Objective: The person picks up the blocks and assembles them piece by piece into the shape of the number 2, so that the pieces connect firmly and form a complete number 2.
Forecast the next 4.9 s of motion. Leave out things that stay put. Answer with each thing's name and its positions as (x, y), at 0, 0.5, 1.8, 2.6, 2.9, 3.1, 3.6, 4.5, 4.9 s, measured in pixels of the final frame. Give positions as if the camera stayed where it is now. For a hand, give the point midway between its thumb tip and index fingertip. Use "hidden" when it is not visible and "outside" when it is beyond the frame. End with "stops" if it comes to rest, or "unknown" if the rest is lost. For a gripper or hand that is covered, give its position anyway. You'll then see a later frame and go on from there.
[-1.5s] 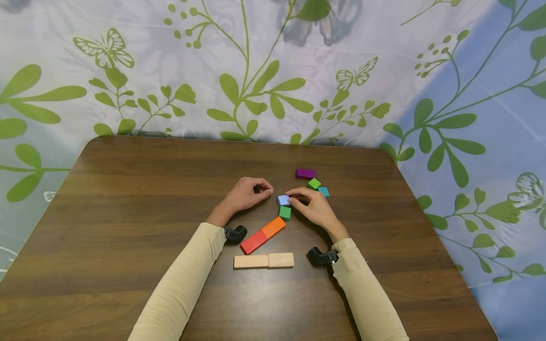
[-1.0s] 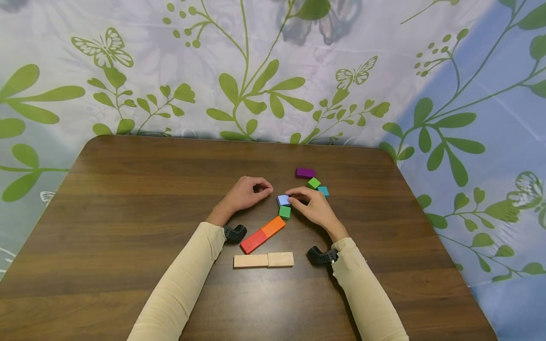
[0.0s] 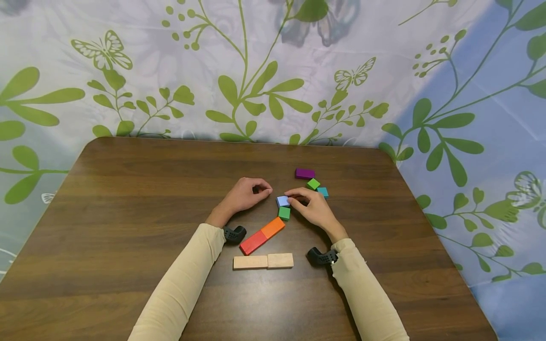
teal cube: (322, 191) (322, 191) (322, 191) (321, 193) (321, 194) (320, 194) (320, 193) (311, 188) (303, 187)
right hand: (290, 198) (294, 194) (325, 188) (326, 193) (326, 193) (326, 193) (328, 192) (318, 189) (310, 187)

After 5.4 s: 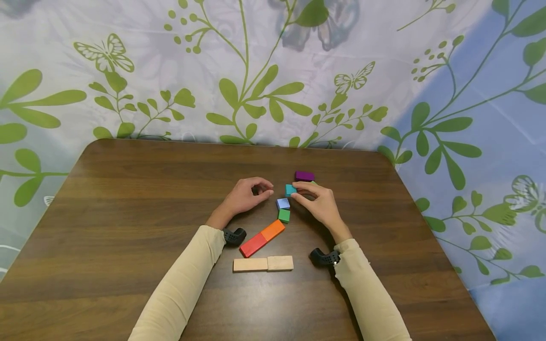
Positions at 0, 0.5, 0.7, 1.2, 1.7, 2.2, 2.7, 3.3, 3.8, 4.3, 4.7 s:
teal cube: (291, 190) (282, 191) (279, 191) (278, 190) stops
right hand: (297, 191) (288, 191) stops

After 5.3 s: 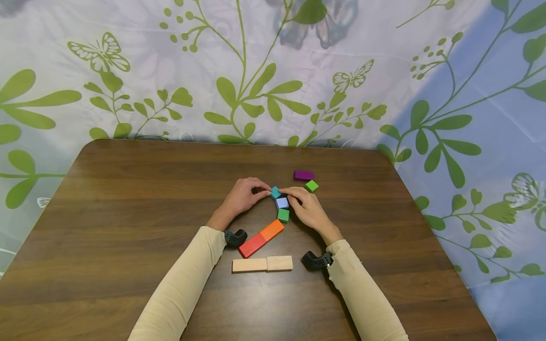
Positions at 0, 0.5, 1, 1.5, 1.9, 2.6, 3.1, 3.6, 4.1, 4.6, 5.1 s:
purple rectangular block: (304, 175) (304, 175) (304, 175) (304, 175) (304, 175) (304, 175) (303, 175) (303, 176) (302, 177) (302, 175) (290, 178)
right hand: (287, 193) (288, 194) (288, 194) (288, 193) (292, 190) (308, 178) (312, 175) (308, 174) (308, 177) (308, 175) (296, 179)

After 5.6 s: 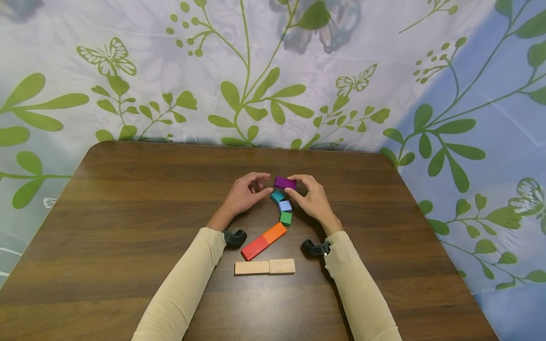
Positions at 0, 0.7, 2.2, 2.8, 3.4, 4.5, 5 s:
purple rectangular block: (285, 184) (278, 187) (267, 188) (263, 186) (260, 190) stops
left hand: (274, 184) (276, 187) (268, 189) (263, 188) stops

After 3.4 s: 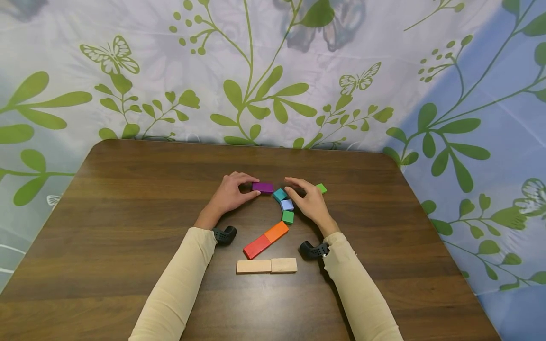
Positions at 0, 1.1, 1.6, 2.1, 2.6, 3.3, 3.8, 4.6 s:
right hand: (290, 184) (289, 186) (288, 186) (288, 186) (288, 187) (288, 186) (289, 185) (305, 179)

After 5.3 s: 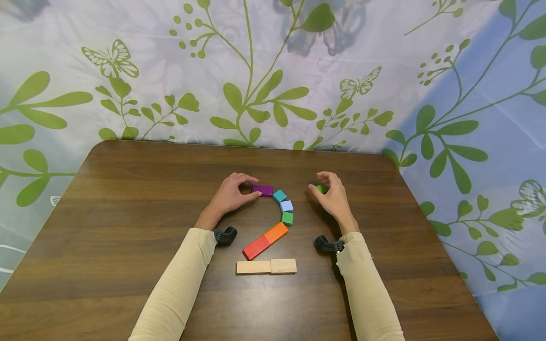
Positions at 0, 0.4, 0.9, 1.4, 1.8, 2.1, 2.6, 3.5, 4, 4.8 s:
lime green cube: (321, 189) (322, 192) (321, 194) (320, 193) (318, 192) (315, 190) (309, 188) (298, 188) (289, 189) (280, 192)
left hand: (262, 189) (264, 191) (263, 192) (263, 192) (263, 192) (263, 191) (263, 191) (267, 190) (273, 190) (279, 194)
right hand: (318, 181) (320, 186) (322, 191) (322, 193) (320, 191) (318, 190) (312, 189) (301, 189) (291, 192) (282, 195)

